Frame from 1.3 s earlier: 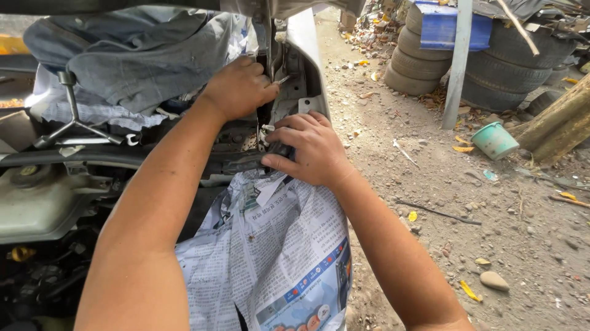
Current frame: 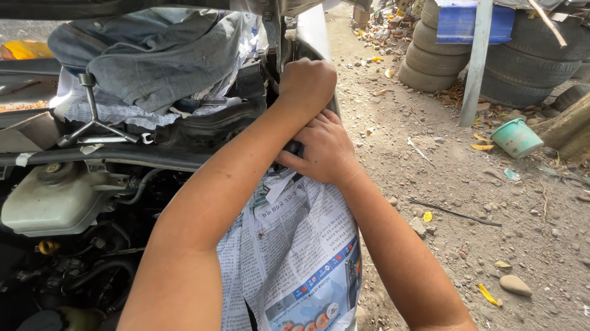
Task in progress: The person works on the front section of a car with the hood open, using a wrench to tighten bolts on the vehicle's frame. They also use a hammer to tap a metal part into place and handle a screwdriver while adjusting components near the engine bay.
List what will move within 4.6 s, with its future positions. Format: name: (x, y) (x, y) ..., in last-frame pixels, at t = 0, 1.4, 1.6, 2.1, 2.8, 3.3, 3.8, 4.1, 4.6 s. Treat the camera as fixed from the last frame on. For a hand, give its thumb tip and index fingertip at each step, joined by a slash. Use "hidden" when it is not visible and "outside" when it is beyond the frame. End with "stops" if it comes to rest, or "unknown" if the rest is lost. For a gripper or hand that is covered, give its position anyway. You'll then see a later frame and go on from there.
left hand: (325, 81)/(322, 82) (312, 66)/(312, 69) (312, 65)/(312, 68) (323, 64)/(324, 63) (321, 66)/(323, 64) (331, 74)/(332, 76) (323, 79)/(324, 83) (317, 80)/(318, 83) (292, 85)/(286, 86)
right hand: (275, 155)/(283, 131) (278, 158)/(285, 137) (279, 157)/(286, 136) (283, 157)/(289, 134) (283, 157)/(290, 134) (290, 158)/(292, 131) (288, 158)/(291, 131) (286, 160)/(292, 136) (280, 156)/(288, 136)

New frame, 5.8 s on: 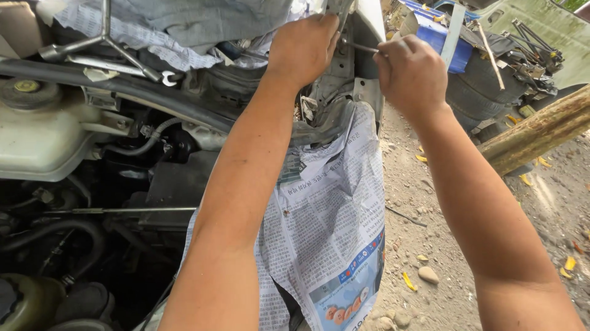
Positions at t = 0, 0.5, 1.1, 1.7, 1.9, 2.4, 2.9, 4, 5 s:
short steel combination wrench: (365, 49) (359, 44) (372, 32) (366, 41) (386, 50) (365, 50) (358, 51) (360, 48) (356, 57)
left hand: (336, 34)/(328, 28) (337, 34)/(329, 29) (349, 50)/(343, 28) (367, 50)/(352, 61) (349, 63)/(333, 67) (331, 30)/(319, 32) (313, 40)/(317, 24) (319, 32)/(316, 30) (318, 30)/(315, 27)
right hand: (381, 56)/(384, 54) (375, 56)/(369, 49) (393, 22)/(397, 8) (397, 63)/(390, 65) (409, 61)/(412, 58) (378, 61)/(381, 55) (364, 65)/(369, 55) (374, 55)/(372, 50) (360, 74)/(374, 67)

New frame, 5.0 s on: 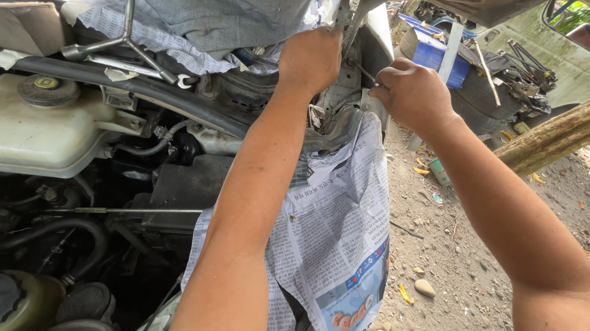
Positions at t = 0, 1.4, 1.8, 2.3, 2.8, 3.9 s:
short steel combination wrench: (368, 75) (353, 96) (337, 113) (321, 116) hidden outside
left hand: (332, 48)/(329, 44) (336, 54)/(328, 50) (338, 38)/(330, 38) (324, 170)/(310, 162) outside outside
right hand: (371, 92)/(384, 86) (349, 99)/(363, 105) (350, 102)/(361, 103) (343, 105)/(348, 97) (370, 236)/(377, 228) outside

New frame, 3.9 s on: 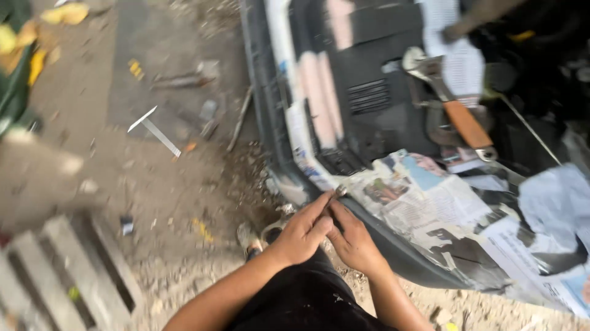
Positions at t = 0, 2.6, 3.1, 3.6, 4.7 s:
short steel combination wrench: (337, 194) hidden hidden (447, 192) (432, 134)
adjustable wrench with orange handle: (449, 103) (449, 103) (449, 103) (449, 103) (444, 135)

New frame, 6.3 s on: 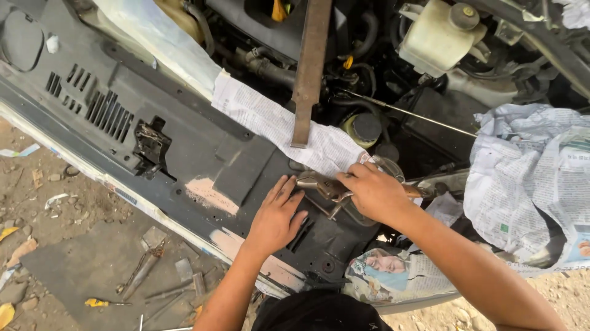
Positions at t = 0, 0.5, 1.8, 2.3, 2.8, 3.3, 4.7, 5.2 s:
short steel combination wrench: (376, 215) (343, 232) outside (547, 310) outside outside outside (525, 67)
adjustable wrench with orange handle: (355, 188) (293, 223) stops
left hand: (304, 212)/(300, 192) (310, 233)/(308, 209) outside outside outside outside outside outside
right hand: (354, 194)/(337, 172) (355, 237)/(348, 219) outside (541, 316)/(535, 295) outside outside outside (538, 70)/(544, 60)

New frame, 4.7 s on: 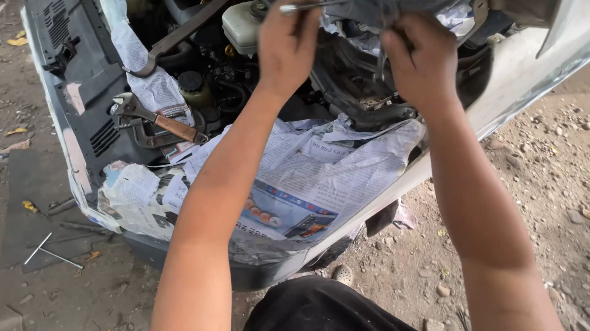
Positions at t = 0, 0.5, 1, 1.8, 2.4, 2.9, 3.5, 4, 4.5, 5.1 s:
short steel combination wrench: (383, 51) (346, 39) (337, 26) (319, 0) stops
long silver combination wrench: (313, 6) (201, 99) (248, 70) (397, 59) (428, 66) (427, 70) (429, 71) (426, 67) (434, 64) (430, 70)
left hand: (321, 18)/(320, 5) (203, 100)/(201, 95) (249, 62)/(248, 56) (400, 61)/(404, 63) (408, 90)/(454, 76) (403, 87)/(454, 73) (400, 91)/(454, 76) (402, 88)/(447, 77) (405, 90)/(444, 87) (402, 93)/(452, 80)
right hand: (388, 37)/(389, 26) (345, 38)/(347, 28) (303, 34)/(312, 26) (412, 92)/(411, 75) (425, 89)/(425, 80) (424, 89)/(427, 76) (422, 93)/(427, 81) (427, 79)/(432, 73) (425, 87)/(433, 75) (421, 88)/(431, 75)

